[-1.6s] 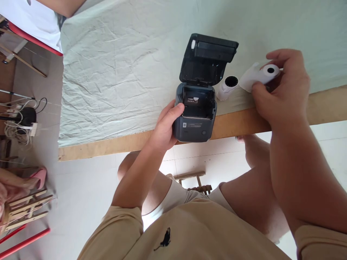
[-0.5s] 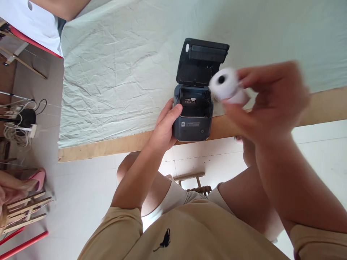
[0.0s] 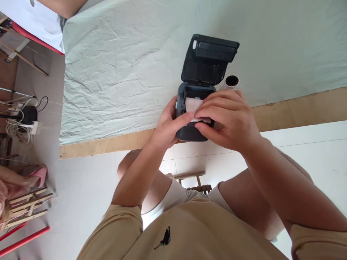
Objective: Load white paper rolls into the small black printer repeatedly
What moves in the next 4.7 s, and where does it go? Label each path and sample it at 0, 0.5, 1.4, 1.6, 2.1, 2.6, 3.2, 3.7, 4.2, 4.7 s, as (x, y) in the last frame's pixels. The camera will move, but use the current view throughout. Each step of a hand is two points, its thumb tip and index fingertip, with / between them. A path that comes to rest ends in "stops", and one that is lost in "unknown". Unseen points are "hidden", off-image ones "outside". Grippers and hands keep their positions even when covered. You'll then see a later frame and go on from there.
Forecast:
small black printer: (198, 97) (198, 110) (196, 109) (198, 108) (197, 109) (191, 114) (194, 113) (196, 108) (199, 102) (199, 96)
thick white paper roll with narrow core: (196, 107) (199, 123) (197, 124) (199, 124) (199, 124) (195, 130) (197, 129) (196, 121) (199, 111) (199, 107)
left hand: (196, 106)/(191, 103) (199, 118)/(188, 93) (198, 109)/(190, 104) (196, 105)/(192, 100) (198, 106)/(192, 99) (187, 120)/(182, 100) (189, 124)/(183, 99) (175, 90)/(186, 107) (175, 89)/(191, 104) (183, 95)/(193, 101)
right hand: (197, 117)/(200, 123) (239, 108)/(236, 107) (200, 108)/(226, 120) (204, 108)/(229, 122) (204, 111)/(224, 121) (203, 118)/(223, 129) (206, 118)/(225, 128) (205, 117)/(227, 122) (214, 97)/(238, 100) (202, 112)/(202, 110)

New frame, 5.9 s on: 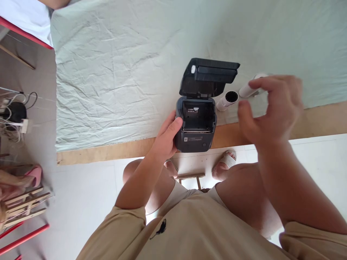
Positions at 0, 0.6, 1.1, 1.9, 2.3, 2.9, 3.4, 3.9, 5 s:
small black printer: (199, 114) (199, 114) (198, 112) (196, 122) (195, 123) (195, 123) (192, 122) (197, 114) (195, 113)
thin white paper roll with wide black core: (228, 100) (228, 100) (198, 115) (196, 135) (197, 137) (195, 136) (190, 135) (196, 119) (227, 93)
left hand: (180, 112)/(191, 112) (179, 113)/(191, 114) (187, 118)/(185, 101) (197, 137)/(182, 99) (192, 125)/(188, 109) (175, 111)/(188, 109) (171, 106)/(181, 118) (181, 112)/(189, 109) (180, 111)/(188, 110)
right hand: (243, 104)/(244, 86) (223, 107)/(222, 87) (207, 110)/(201, 118) (233, 112)/(230, 83) (198, 124)/(196, 98) (198, 123)/(196, 98) (197, 128)/(198, 100) (208, 101)/(206, 108) (214, 104)/(221, 89)

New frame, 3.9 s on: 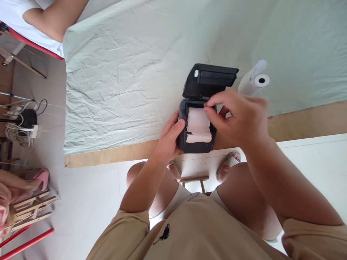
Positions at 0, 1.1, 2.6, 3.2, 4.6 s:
small black printer: (200, 116) (197, 115) (197, 114) (198, 115) (197, 127)
thick white paper roll with narrow core: (254, 84) (254, 84) (253, 91) (220, 109) (199, 142)
thin white paper roll with wide black core: (198, 120) (228, 95) (223, 101) stops
left hand: (184, 114)/(192, 111) (183, 113)/(190, 112) (183, 113)/(190, 112) (188, 117)/(191, 110) (194, 129)/(191, 111)
right hand: (210, 103)/(207, 110) (216, 106)/(222, 91) (242, 99)/(250, 69) (219, 113)/(223, 104) (204, 125)/(228, 132)

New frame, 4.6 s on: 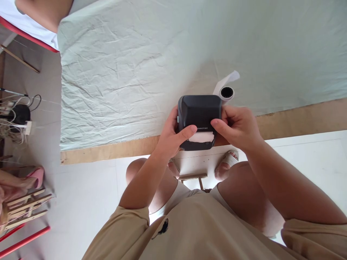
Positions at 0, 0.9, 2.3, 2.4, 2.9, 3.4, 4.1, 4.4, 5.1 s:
small black printer: (199, 122) (198, 120) (202, 116) (202, 116) (202, 111) (196, 109) stops
thick white paper roll with narrow core: (201, 136) (201, 135) (203, 122) (201, 118) (200, 115) (315, 48) (273, 69) stops
thin white paper roll with wide black core: (224, 95) (224, 95) (224, 95) (224, 95) (224, 95) (224, 95) (224, 95) (230, 90) (201, 107)
left hand: (196, 123)/(192, 106) (198, 120)/(190, 107) (180, 101)/(193, 109) (181, 102)/(192, 109) (189, 108)/(194, 109) (184, 106)/(186, 106) (184, 107)/(185, 106) stops

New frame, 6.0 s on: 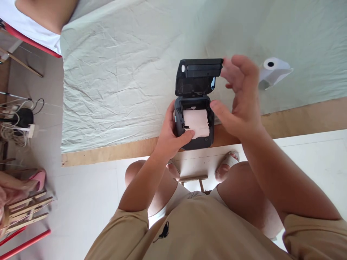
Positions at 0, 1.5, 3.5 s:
small black printer: (195, 110) (196, 120) (195, 120)
thin white paper roll with wide black core: (196, 120) (197, 133) (196, 132)
left hand: (199, 130)/(182, 101) (174, 134)/(161, 107) (146, 121)/(142, 120)
right hand: (215, 102)/(224, 64) (198, 119)/(193, 95) (197, 118)/(194, 95)

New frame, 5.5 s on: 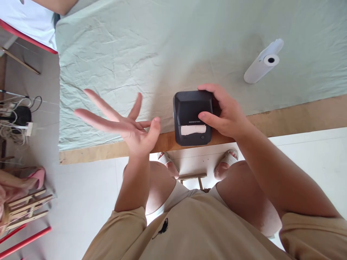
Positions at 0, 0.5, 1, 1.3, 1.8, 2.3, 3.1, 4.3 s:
small black printer: (193, 118) (193, 118) (192, 114) (189, 115) (191, 109) (193, 106) stops
thick white paper roll with narrow core: (261, 69) (261, 69) (261, 69) (261, 69) (261, 69) (261, 69) (261, 69) (250, 74)
thin white paper roll with wide black core: (194, 129) (193, 129) (194, 132) (187, 129) (190, 110) (191, 112) (221, 86) (220, 88)
right hand: (195, 116)/(192, 92) (195, 117)/(191, 93) (200, 119)/(197, 88) (195, 120)/(190, 90) (215, 88)/(218, 94) (194, 112)/(196, 114) (209, 98)/(217, 81) (241, 87)/(245, 59)

